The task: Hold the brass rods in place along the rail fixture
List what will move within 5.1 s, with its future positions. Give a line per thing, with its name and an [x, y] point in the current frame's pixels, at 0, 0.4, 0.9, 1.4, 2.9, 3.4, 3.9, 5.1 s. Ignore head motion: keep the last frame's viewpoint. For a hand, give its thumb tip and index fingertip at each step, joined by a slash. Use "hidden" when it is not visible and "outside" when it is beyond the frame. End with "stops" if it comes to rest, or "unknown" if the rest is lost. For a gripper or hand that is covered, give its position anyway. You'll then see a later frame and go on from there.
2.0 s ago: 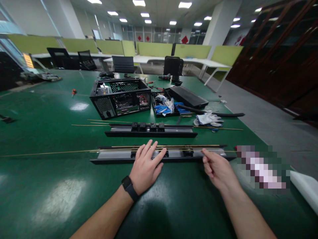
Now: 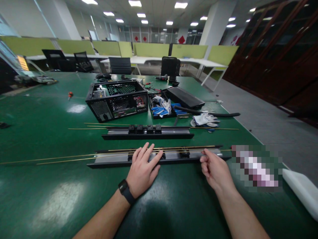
long thin brass rod: [137, 155] [132, 155] [122, 155] [103, 156] [102, 155] [98, 157] [97, 157] [89, 159]
right hand: [203, 148]/[202, 153] [203, 148]/[202, 152] [202, 148]/[202, 153] [198, 149]/[197, 153] [200, 148]/[200, 152] [197, 149]/[196, 153] [197, 149]/[197, 154] [185, 154]/[190, 154]

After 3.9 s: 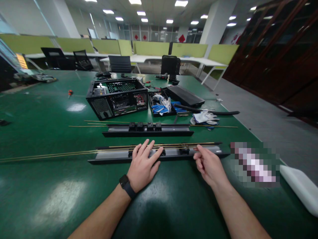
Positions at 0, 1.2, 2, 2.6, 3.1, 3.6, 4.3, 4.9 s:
long thin brass rod: [98, 153] [91, 154] [89, 154] [93, 153] [100, 152] [105, 151] [110, 151] [109, 152]
right hand: [197, 145]/[197, 150] [185, 150]/[190, 151] [185, 151]/[191, 154] [185, 151]/[191, 154] unknown

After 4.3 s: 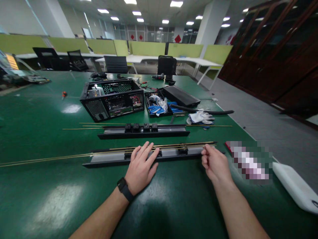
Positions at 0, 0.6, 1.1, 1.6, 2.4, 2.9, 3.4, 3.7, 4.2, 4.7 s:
long thin brass rod: [105, 154] [104, 154] [109, 154] [118, 153] [131, 153] [139, 152] [147, 151] [161, 150] [175, 149] [178, 149]
right hand: [205, 142]/[206, 148] [208, 141]/[208, 147] [206, 141]/[206, 148] [200, 143]/[200, 149] [199, 143]/[198, 148] [201, 143]/[200, 148] [201, 143]/[200, 148] [204, 143]/[205, 149] stops

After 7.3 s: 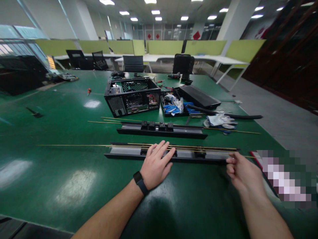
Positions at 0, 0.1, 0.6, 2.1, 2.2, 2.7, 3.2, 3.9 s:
long thin brass rod: [194, 151] [190, 151] [177, 150] [135, 149] [128, 148] [130, 148] [125, 148] [119, 146]
right hand: [231, 148]/[231, 154] [228, 148]/[228, 154] [227, 148]/[225, 154] [215, 150]/[215, 156] [214, 149]/[213, 156] [219, 149]/[216, 154] [220, 149]/[217, 154] [216, 149]/[214, 154]

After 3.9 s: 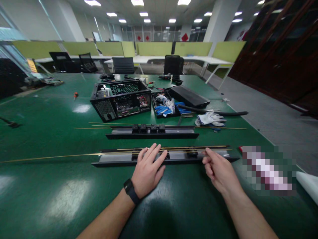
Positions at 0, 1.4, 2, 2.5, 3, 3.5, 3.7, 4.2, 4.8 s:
long thin brass rod: [107, 154] [108, 154] [107, 154] [103, 154] [102, 155] [100, 155] [100, 156] [102, 156] [118, 154]

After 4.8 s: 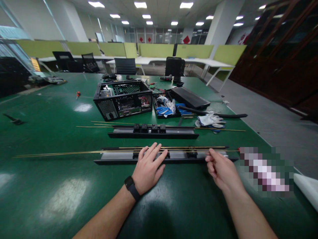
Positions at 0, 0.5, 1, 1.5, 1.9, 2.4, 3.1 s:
long thin brass rod: [119, 152] [126, 152] [136, 152] [141, 152] [146, 152] [151, 152] [163, 151]

